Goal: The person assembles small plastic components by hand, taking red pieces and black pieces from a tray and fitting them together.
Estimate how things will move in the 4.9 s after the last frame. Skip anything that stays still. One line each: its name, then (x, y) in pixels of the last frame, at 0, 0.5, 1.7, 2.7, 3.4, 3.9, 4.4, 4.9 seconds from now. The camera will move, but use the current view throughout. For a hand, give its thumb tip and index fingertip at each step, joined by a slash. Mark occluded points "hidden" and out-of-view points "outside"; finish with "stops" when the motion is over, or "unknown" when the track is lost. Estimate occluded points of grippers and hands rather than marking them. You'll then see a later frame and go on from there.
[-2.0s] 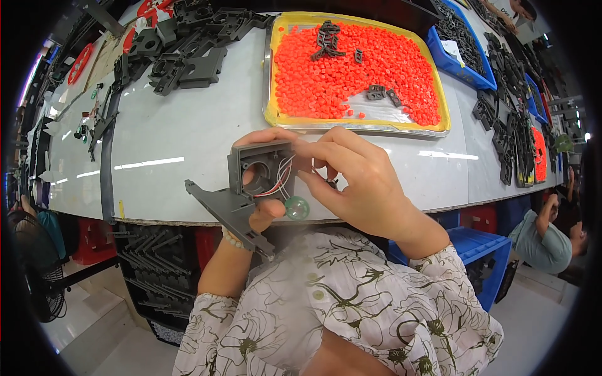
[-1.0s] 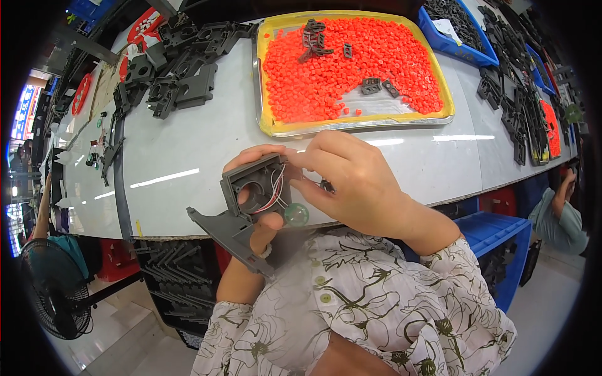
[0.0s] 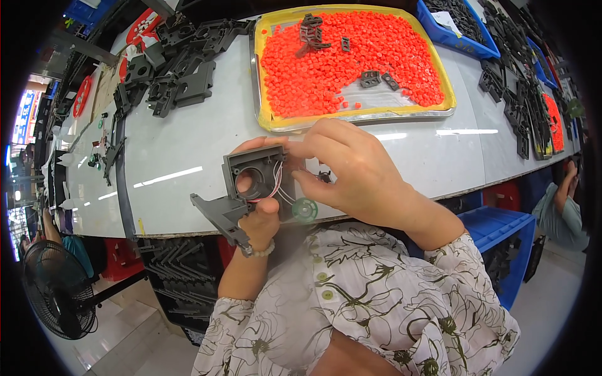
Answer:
dark gray plastic housing with hinged arm: (254, 177) (240, 174) (254, 173) (257, 174) (255, 169) stops
round green speaker with wires: (304, 210) (291, 201) (257, 172) (252, 170) (236, 163) (233, 163) (232, 166) (231, 170)
left hand: (270, 211)/(258, 136) (242, 189)/(241, 131) (236, 209)/(266, 141) (232, 202)/(267, 135) (244, 157)/(252, 129) (234, 156)/(244, 126) unknown
right hand: (304, 173)/(303, 156) (313, 178)/(319, 145) (278, 173)/(263, 159) (274, 164)/(267, 154) (294, 163)/(288, 148) (307, 203)/(301, 183) (306, 196)/(300, 180) (300, 218)/(291, 183)

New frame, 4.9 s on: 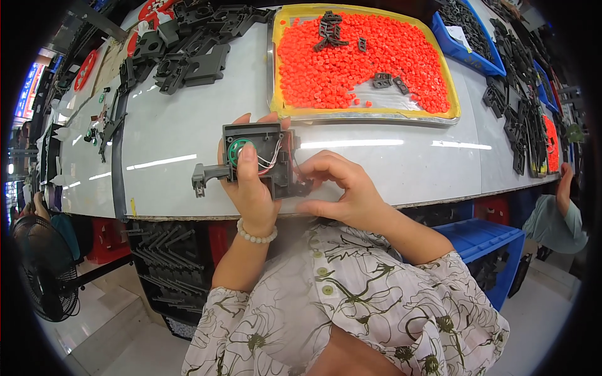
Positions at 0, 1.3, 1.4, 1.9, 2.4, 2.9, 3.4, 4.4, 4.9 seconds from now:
round green speaker with wires: (240, 151) (237, 159) (237, 160) (242, 159) (248, 162) (248, 156) (249, 154) (245, 154) (250, 152)
left hand: (245, 143)/(248, 114) (243, 147)/(234, 118) (245, 147)/(234, 117) (251, 150)/(239, 119) (256, 150)/(242, 126) (257, 145)/(245, 123) (260, 144)/(247, 121) (248, 146)/(255, 119) (254, 144)/(258, 120)
right hand: (304, 208)/(298, 171) (306, 169)/(301, 155) (307, 168)/(303, 160) (298, 169)/(297, 172) (295, 166)/(294, 172) (302, 162)/(299, 169) (296, 168)/(296, 173) (294, 169)/(283, 161) (308, 174)/(306, 138)

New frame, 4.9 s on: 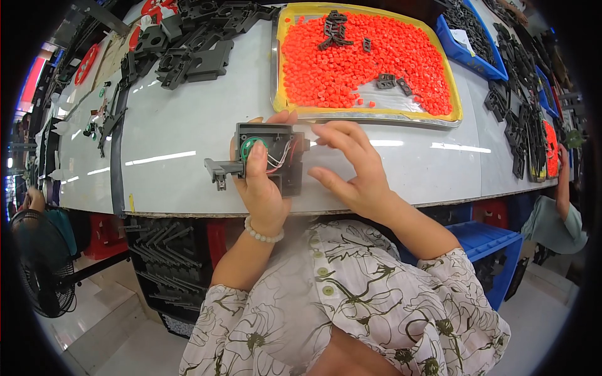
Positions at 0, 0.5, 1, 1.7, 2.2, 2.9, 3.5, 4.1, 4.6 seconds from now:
dark gray plastic housing with hinged arm: (269, 153) (274, 149) (281, 149) (287, 161) (295, 157) (293, 162) (290, 162) (290, 160) (295, 166)
round green speaker with wires: (252, 149) (262, 145) (265, 141) (272, 148) (280, 146) (280, 150) (276, 152) (276, 148) (285, 158)
dark gray plastic cover: hidden hidden hidden hidden (494, 103) (439, 160) (416, 169) (413, 168) (368, 165)
left hand: (256, 142)/(260, 118) (264, 143)/(267, 118) (269, 136)/(279, 112) (275, 141)/(283, 123) (282, 142)/(291, 123) (266, 146)/(288, 124) (265, 147)/(283, 124) (260, 148)/(281, 121) (241, 166)/(288, 121)
right hand: (310, 173)/(308, 136) (313, 172)/(299, 148) (316, 177)/(303, 152) (472, 118)/(476, 109) (497, 111)/(498, 100) (455, 150)/(454, 134) (433, 163)/(441, 136) (425, 190)/(413, 145) (382, 204)/(372, 132)

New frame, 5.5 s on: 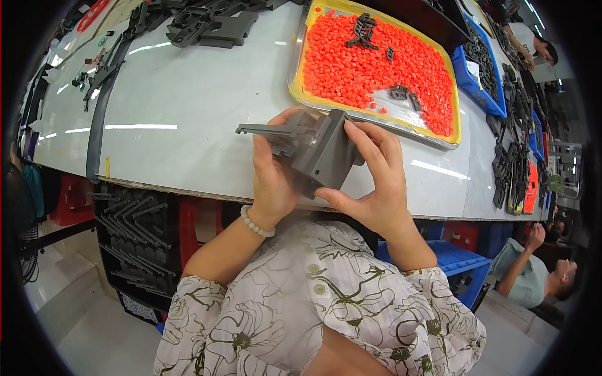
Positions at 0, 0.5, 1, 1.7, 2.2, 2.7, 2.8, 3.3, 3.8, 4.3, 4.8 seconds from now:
dark gray plastic housing with hinged arm: (293, 143) (299, 148) (299, 150) (292, 141) (293, 138) (294, 138) (294, 138) (286, 139) (266, 139) (268, 146) (272, 153)
dark gray plastic cover: (329, 155) (382, 159) (363, 164) (327, 162) (326, 163) (324, 161) (323, 161) (316, 160) (302, 153) (306, 158) (311, 159)
left hand: (241, 129)/(299, 108) (239, 126)/(296, 107) (238, 126)/(295, 107) (244, 132)/(297, 107) (258, 158)/(301, 109) unknown
right hand: (325, 193)/(351, 125) (373, 178)/(401, 133) (376, 181)/(364, 147) (321, 180)/(336, 121) (318, 178)/(333, 120) (317, 182)/(331, 125) (316, 181)/(330, 125) (313, 184)/(325, 118) (308, 206)/(337, 126) (317, 199)/(339, 126) (348, 146)/(316, 140)

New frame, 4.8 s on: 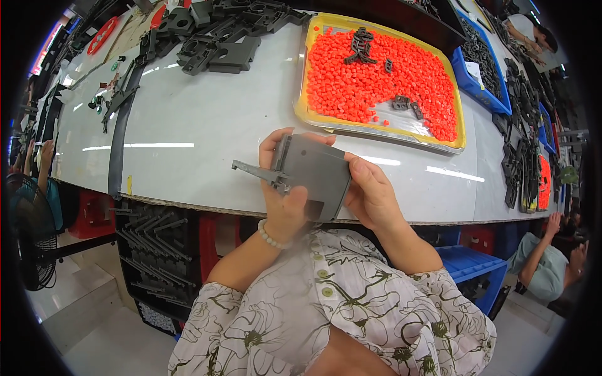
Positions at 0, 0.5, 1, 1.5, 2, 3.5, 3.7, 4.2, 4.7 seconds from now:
dark gray plastic housing with hinged arm: (279, 172) (264, 166) (270, 165) (277, 163) (282, 163) (276, 159) (276, 159) (277, 158) (260, 155)
dark gray plastic cover: (316, 175) (305, 174) (310, 172) (320, 173) (324, 174) (318, 172) (317, 171) (320, 168) (304, 163)
left hand: (303, 192)/(291, 127) (278, 189)/(282, 126) (273, 197)/(287, 124) (287, 203)/(295, 122) (303, 196)/(295, 122) (299, 190)/(291, 121) (299, 191)/(289, 122) (299, 191)/(288, 120) (268, 171)/(292, 118)
right hand: (351, 160)/(322, 157) (331, 208)/(337, 141) (318, 230)/(343, 145) (317, 233)/(351, 145) (317, 236)/(354, 144) (313, 227)/(348, 147) (312, 228)/(347, 147) (314, 226)/(347, 142) (309, 229)/(341, 134)

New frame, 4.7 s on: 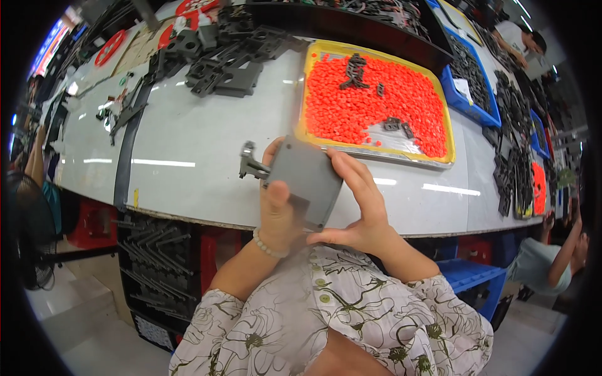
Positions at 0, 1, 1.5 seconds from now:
dark gray plastic housing with hinged arm: (267, 172) (250, 153) (258, 168)
dark gray plastic cover: (306, 180) (290, 165) (296, 172)
left hand: (275, 185)/(295, 139) (234, 155)/(297, 139) (266, 174)/(285, 127)
right hand: (310, 240)/(338, 153) (291, 219)/(329, 140) (327, 171)/(311, 151)

